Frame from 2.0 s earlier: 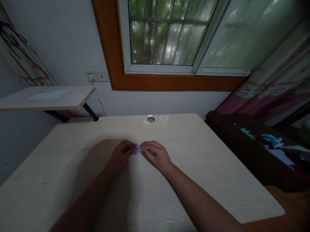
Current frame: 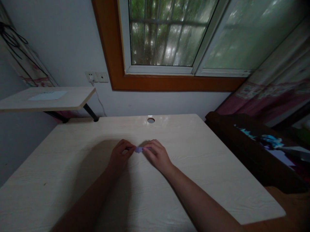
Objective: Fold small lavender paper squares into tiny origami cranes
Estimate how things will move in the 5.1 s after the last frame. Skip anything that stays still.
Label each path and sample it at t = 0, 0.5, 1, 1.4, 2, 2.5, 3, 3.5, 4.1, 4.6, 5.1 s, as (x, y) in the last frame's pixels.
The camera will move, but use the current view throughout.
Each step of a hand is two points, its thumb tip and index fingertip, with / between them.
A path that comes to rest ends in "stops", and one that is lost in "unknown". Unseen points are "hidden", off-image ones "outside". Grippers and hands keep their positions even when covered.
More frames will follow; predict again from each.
folded lavender origami paper: (139, 150) (141, 147) (142, 144) (140, 145) (138, 148) (136, 147) (138, 147) stops
left hand: (134, 148)/(135, 148) (132, 146)/(131, 147) (133, 145)/(135, 143) (134, 146)/(135, 143) (134, 146)/(133, 147) (131, 144)/(132, 145) (132, 145)/(131, 147) (136, 149)/(134, 143) (136, 149)/(136, 141) stops
right hand: (144, 149)/(143, 149) (149, 144)/(147, 146) (150, 143)/(148, 145) (147, 145)/(145, 145) (145, 148)/(142, 147) (144, 149)/(140, 148) (145, 149)/(141, 148) (147, 148)/(142, 146) (147, 149)/(141, 146) (143, 151)/(140, 145) (142, 151)/(142, 141)

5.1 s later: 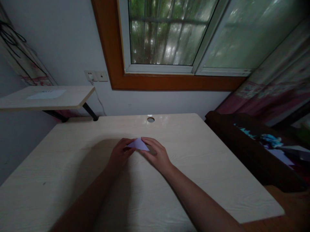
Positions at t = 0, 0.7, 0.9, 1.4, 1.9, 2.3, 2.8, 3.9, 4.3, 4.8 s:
left hand: (135, 148)/(136, 141) (135, 148)/(136, 141) (136, 148)/(136, 142) (135, 148)/(135, 145) (134, 147)/(133, 151) (133, 146)/(131, 151) (136, 149)/(131, 138) (135, 148)/(136, 142) (136, 149)/(137, 144) (136, 149)/(137, 145)

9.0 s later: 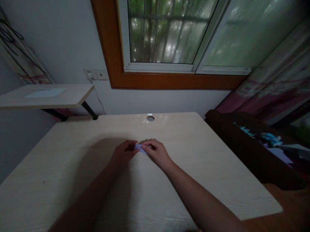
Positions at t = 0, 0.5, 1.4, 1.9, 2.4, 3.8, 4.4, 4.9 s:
left hand: (137, 150)/(137, 143) (137, 150)/(136, 142) (137, 148)/(135, 141) (138, 148)/(136, 145) (138, 147)/(137, 151) (137, 147)/(137, 150) (139, 151)/(138, 155) (140, 151)/(138, 154)

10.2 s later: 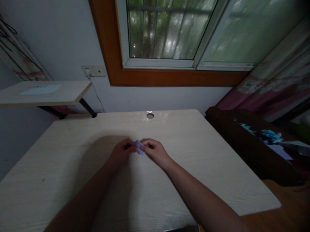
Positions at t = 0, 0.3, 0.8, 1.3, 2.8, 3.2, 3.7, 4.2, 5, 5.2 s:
left hand: (137, 146)/(134, 148) (137, 146)/(134, 148) (137, 147)/(136, 147) (138, 148)/(137, 148) (136, 146)/(135, 147) (137, 148)/(137, 149) (131, 141)/(130, 142) (138, 149)/(137, 151) (134, 145)/(133, 147) (134, 145)/(133, 147)
right hand: (141, 146)/(141, 148) (142, 145)/(142, 146) (140, 147)/(141, 149) (140, 148)/(140, 150) (140, 147)/(139, 149) (140, 148)/(140, 150) (143, 145)/(142, 148) (141, 148)/(140, 150) (148, 142)/(146, 143) (145, 142)/(143, 141)

